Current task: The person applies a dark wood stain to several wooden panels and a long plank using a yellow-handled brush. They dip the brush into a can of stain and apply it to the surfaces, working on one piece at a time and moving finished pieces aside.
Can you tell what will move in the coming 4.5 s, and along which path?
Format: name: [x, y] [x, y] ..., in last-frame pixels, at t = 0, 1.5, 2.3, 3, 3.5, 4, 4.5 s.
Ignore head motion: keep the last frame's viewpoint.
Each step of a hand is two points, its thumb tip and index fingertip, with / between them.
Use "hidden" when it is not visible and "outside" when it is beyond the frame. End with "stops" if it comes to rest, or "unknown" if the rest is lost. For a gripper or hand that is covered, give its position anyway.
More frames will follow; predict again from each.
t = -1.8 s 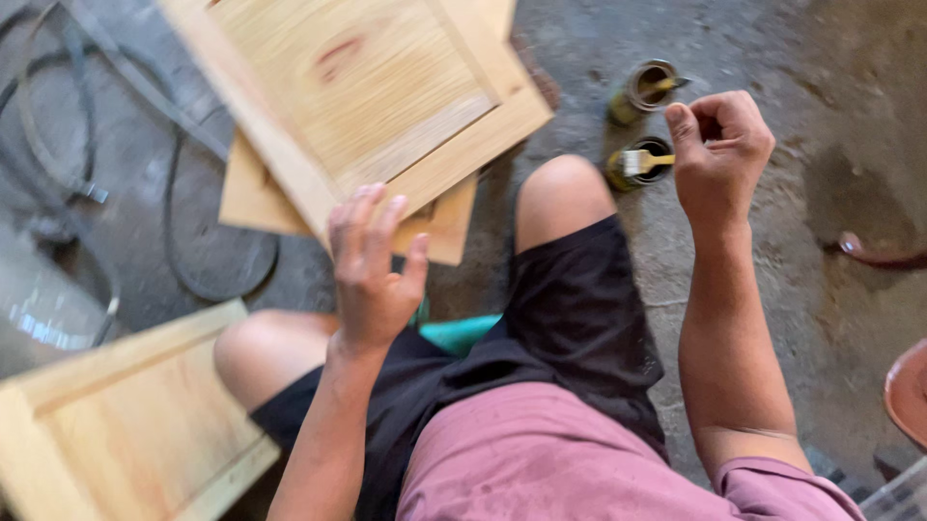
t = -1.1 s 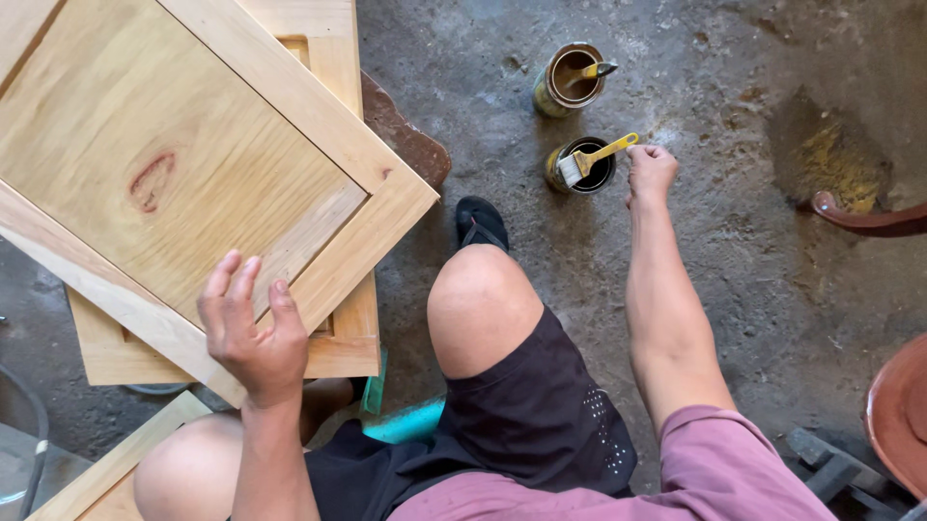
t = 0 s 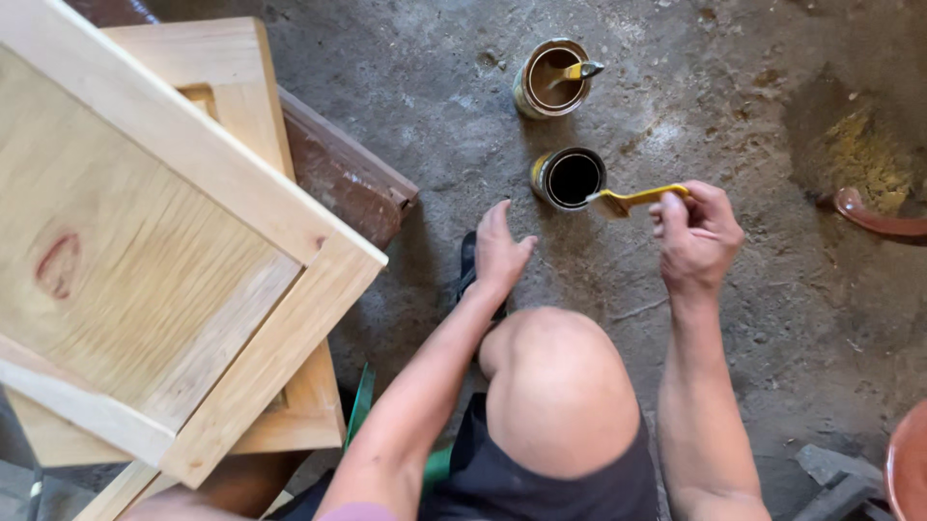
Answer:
yellow-handled brush with pale bristles: [637, 198] [503, 181] [561, 151] [541, 166] [515, 142] [613, 104] [294, 251]
open can of dark stain: [568, 178] [470, 176] [452, 187] stops
left hand: [533, 236]/[505, 197] [487, 221]/[426, 181] [353, 413]/[351, 407] [475, 450]/[467, 463] [356, 412]/[357, 406] [23, 480]/outside outside
right hand: [669, 198]/[674, 190] [483, 177]/[482, 168] [557, 159]/[557, 162] [520, 171]/[521, 168] [494, 160]/[499, 154] [619, 140]/[621, 141] [202, 371]/[197, 356]

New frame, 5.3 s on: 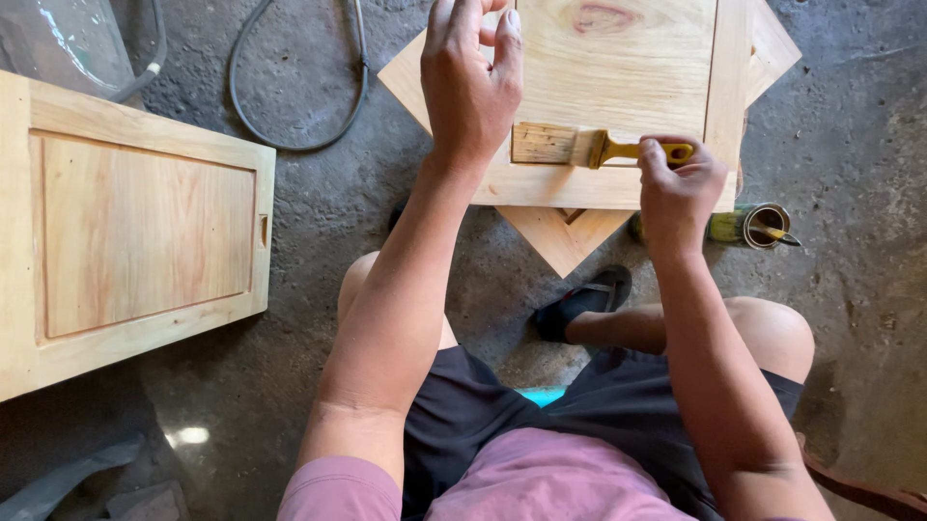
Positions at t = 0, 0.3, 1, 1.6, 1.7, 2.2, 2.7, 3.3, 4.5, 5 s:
yellow-handled brush with pale bristles: [623, 149] [575, 143] [544, 121] [638, 155] [704, 160] [717, 158] [758, 189] [710, 226] [812, 133] [507, 68]
left hand: [509, 16]/[504, 8] [506, 15]/[504, 7] [494, 23]/[487, 15] [528, 28]/[520, 16] [530, 29]/[525, 19] [564, 46]/[558, 33] [644, 83]/[643, 67] [688, 93]/[700, 71] outside outside
right hand: [637, 138]/[633, 136] [589, 136]/[585, 139] [543, 148]/[536, 157] [662, 147]/[658, 147] [722, 149]/[718, 150] [750, 149]/[747, 151] [782, 197]/[782, 186] [703, 222]/[707, 222] [844, 149]/[850, 134] [514, 84]/[517, 82]

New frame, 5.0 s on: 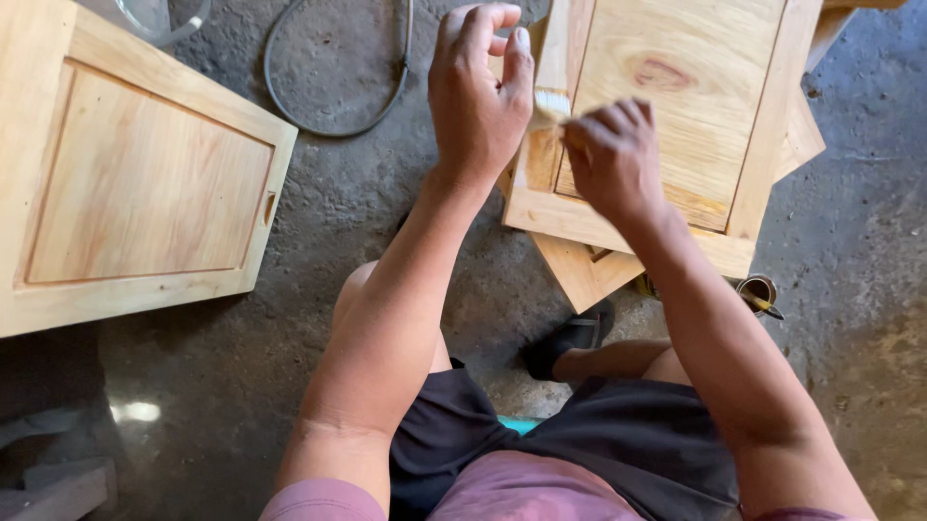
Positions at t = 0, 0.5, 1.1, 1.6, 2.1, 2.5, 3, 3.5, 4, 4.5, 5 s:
yellow-handled brush with pale bristles: [558, 114] [584, 176] [580, 105] [576, 44] [557, 17] [610, 154] [565, 199] [656, 221] [683, 227] [662, 210] [749, 228]
left hand: [517, 31]/[514, 14] [522, 26]/[515, 11] [535, 30]/[528, 14] [538, 33]/[529, 11] [545, 37]/[538, 18] [548, 36]/[538, 25] [556, 40]/[546, 40] [570, 52]/[552, 66] [585, 58]/[564, 74] [604, 56]/[575, 82] [612, 60]/[590, 74]
right hand: [560, 129]/[564, 128] [592, 177]/[594, 171] unknown

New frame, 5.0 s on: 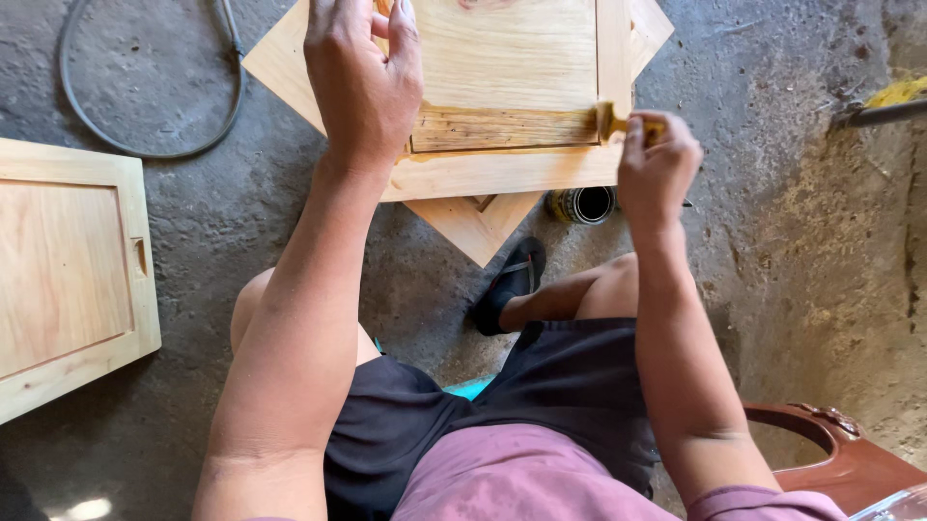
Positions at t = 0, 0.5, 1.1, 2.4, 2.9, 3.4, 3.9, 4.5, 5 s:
yellow-handled brush with pale bristles: [623, 124] [495, 155] [602, 147] hidden [609, 213] [685, 193] [513, 111] [527, 113] [616, 113]
left hand: outside/[390, 21] [407, 7]/[394, 16] [400, 5]/[385, 28] [477, 44]/[484, 24] [470, 35]/[474, 19] [429, 28]/[430, 12] outside outside outside
right hand: [642, 123]/[640, 122] [501, 167]/[500, 164] [609, 135]/[609, 136] [581, 188]/[584, 190] [623, 213]/[622, 216] [705, 206]/[704, 204] [535, 102]/[534, 93] [542, 105]/[540, 102] [629, 101]/[626, 95]

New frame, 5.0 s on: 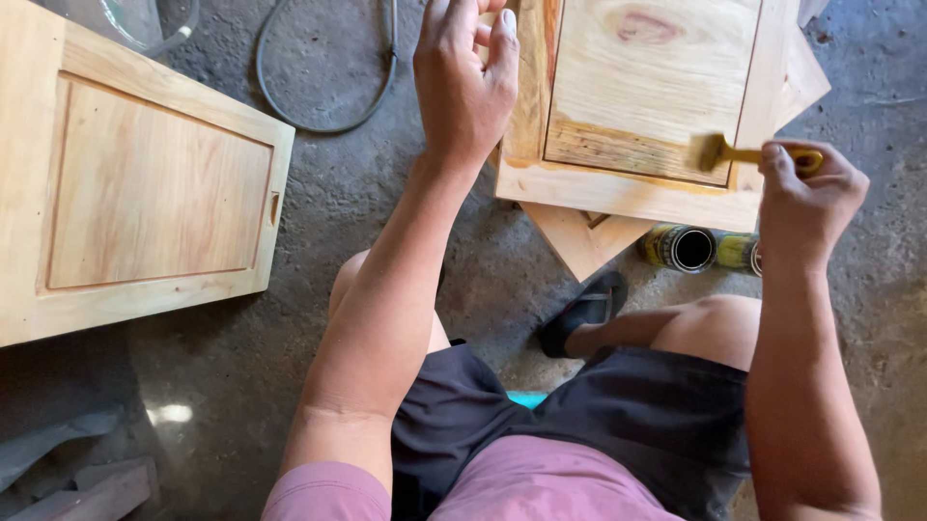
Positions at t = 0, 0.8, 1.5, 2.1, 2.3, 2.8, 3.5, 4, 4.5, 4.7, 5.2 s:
yellow-handled brush with pale bristles: [746, 155] [726, 122] [881, 171] outside outside outside outside outside outside outside outside
wooden cabinet door with a red knot: [652, 55] [614, 17] outside outside outside outside outside outside outside stops
left hand: [504, 14]/[499, 8] [468, 161]/[462, 157] [405, 41]/[396, 43] outside outside [699, 96]/[693, 59] [714, 125]/[716, 89] [711, 123]/[716, 85] [710, 118]/[719, 78] [708, 117]/[723, 75] [703, 113]/[716, 71]
right hand: [764, 144]/[762, 137] [745, 127]/[744, 118] [914, 184]/[905, 175] outside outside outside outside outside outside outside outside

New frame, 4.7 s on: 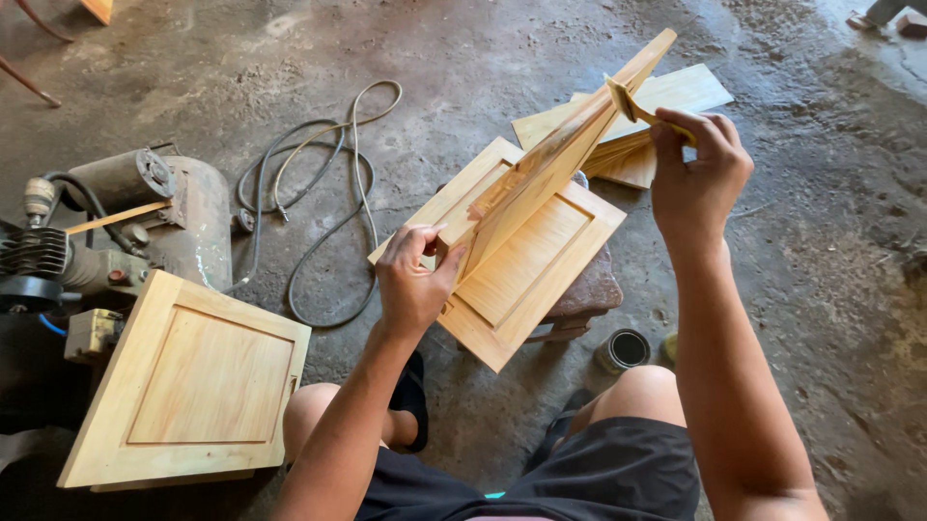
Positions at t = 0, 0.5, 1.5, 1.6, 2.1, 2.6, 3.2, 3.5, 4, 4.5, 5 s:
yellow-handled brush with pale bristles: [645, 114] [625, 118] [768, 219] [758, 230] [695, 258] [625, 267] [499, 356] [506, 364] [540, 360] [682, 309] [704, 331]
wooden cabinet door with a red knot: [547, 166] [546, 166] [547, 209] [537, 220] [532, 242] [521, 251] [524, 262] stops
left hand: [461, 246]/[443, 228] [460, 246]/[442, 228] [406, 251]/[417, 232] [395, 280]/[413, 259] [402, 342]/[413, 320] [421, 358]/[431, 344] [446, 367]/[443, 362] [411, 351]/[414, 339] [411, 291]/[392, 281] [450, 286]/[437, 270] [480, 275]/[471, 258]
right hand: [656, 126]/[657, 113] [624, 138]/[626, 134] [788, 244]/[792, 225] [775, 250]/[782, 241] [719, 270]/[721, 268] [649, 265]/[646, 262] [514, 346]/[514, 345] [521, 352]/[524, 350] [545, 355]/[546, 351] [703, 312]/[699, 305] [693, 326]/[698, 329]

